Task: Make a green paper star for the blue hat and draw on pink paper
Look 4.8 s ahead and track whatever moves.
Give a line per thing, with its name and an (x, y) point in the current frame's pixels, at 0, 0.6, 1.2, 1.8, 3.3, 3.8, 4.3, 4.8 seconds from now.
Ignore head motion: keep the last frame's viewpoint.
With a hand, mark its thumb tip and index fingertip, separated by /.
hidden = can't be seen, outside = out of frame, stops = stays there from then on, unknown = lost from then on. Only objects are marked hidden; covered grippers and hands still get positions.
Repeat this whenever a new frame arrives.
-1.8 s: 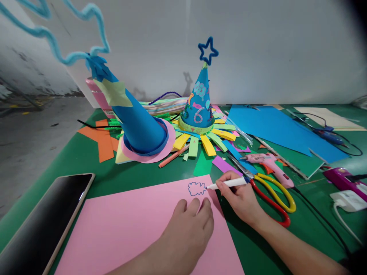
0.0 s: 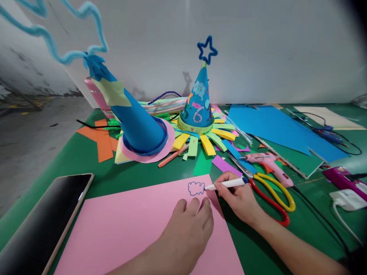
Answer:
right hand: (217, 184)/(217, 188) (216, 184)/(218, 188) (217, 183)/(221, 188) (224, 180)/(222, 182) (219, 183)/(221, 189) stops

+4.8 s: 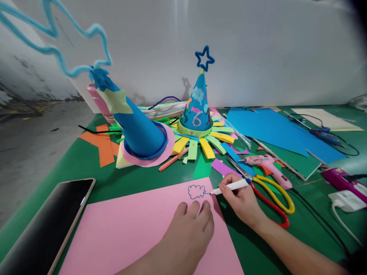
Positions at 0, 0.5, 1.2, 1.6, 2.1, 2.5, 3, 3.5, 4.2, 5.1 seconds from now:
white marker with blue tip: (231, 187) (232, 187) (233, 186) (234, 185) (238, 181) (233, 182) (229, 186) (228, 186) (228, 186) (237, 182)
left hand: (202, 245)/(211, 215) (203, 244)/(212, 215) (203, 246)/(211, 214) (206, 245)/(211, 214) (202, 244)/(211, 214) (202, 240)/(212, 214) (201, 241)/(211, 214) (202, 241)/(212, 215) (202, 242)/(212, 215) (196, 216)/(203, 225)
right hand: (220, 184)/(224, 190) (221, 184)/(226, 191) (222, 182)/(227, 190) (224, 182)/(229, 190) (229, 179)/(227, 179) (224, 180)/(224, 185) (219, 185)/(221, 190) (219, 185)/(221, 191) (218, 186)/(220, 190) (229, 181)/(228, 182)

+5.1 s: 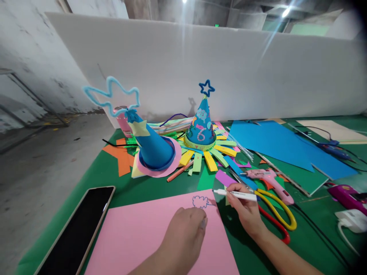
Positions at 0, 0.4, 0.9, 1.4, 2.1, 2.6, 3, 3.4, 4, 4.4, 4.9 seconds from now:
white marker with blue tip: (236, 195) (238, 192) (236, 196) (231, 199) (230, 199) (230, 199) (230, 200) (234, 197) stops
left hand: (199, 223)/(205, 232) (216, 251)/(224, 259) (205, 231)/(214, 226) (207, 230)/(214, 219) (206, 231)/(214, 220) (205, 232)/(214, 219) (204, 232)/(214, 220) (205, 231)/(214, 219) stops
right hand: (229, 193)/(228, 194) (232, 189)/(231, 189) (231, 193)/(230, 198) (225, 198)/(225, 203) (223, 199)/(223, 202) (223, 198)/(223, 201) (223, 199)/(224, 202) (227, 195)/(227, 199) (225, 197)/(227, 203) stops

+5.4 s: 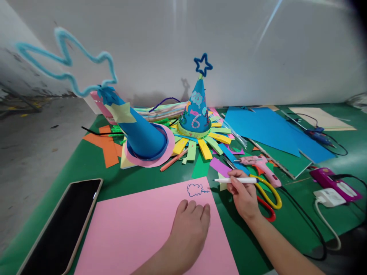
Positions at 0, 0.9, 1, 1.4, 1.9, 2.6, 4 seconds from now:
white marker with blue tip: (236, 180) (225, 180) (224, 179) (221, 180) (218, 184) (210, 184) (208, 185)
left hand: (200, 219)/(208, 206) (200, 228)/(206, 216) (200, 230)/(206, 214) (200, 234)/(203, 216) (198, 236)/(204, 216) (197, 230)/(204, 215) (197, 233)/(205, 216)
right hand: (232, 177)/(230, 178) (219, 178)/(216, 176) (217, 178)/(214, 177) (215, 177)/(211, 178) (211, 182)/(210, 184) (203, 184)/(202, 185) (202, 183)/(201, 186)

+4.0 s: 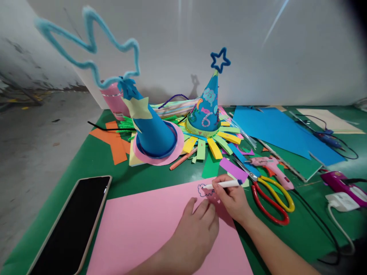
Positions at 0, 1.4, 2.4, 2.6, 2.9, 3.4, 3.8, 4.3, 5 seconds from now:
left hand: (210, 234)/(217, 216) (210, 232)/(216, 216) (210, 234)/(217, 214) (213, 231)/(216, 214) (214, 222)/(216, 213) (214, 222)/(215, 213) (214, 228)/(216, 213) (214, 228)/(216, 213) (214, 225)/(216, 214)

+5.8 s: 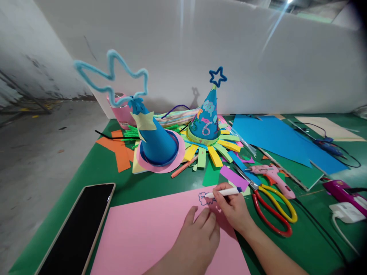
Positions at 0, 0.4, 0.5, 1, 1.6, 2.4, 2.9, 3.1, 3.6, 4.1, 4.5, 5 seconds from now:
right hand: (215, 192)/(215, 195) (215, 192)/(215, 195) (215, 192)/(215, 195) (216, 192)/(216, 196) (217, 191)/(218, 195) (218, 191)/(219, 196) (218, 190)/(221, 196) (221, 188)/(223, 194) (219, 195)/(217, 196) stops

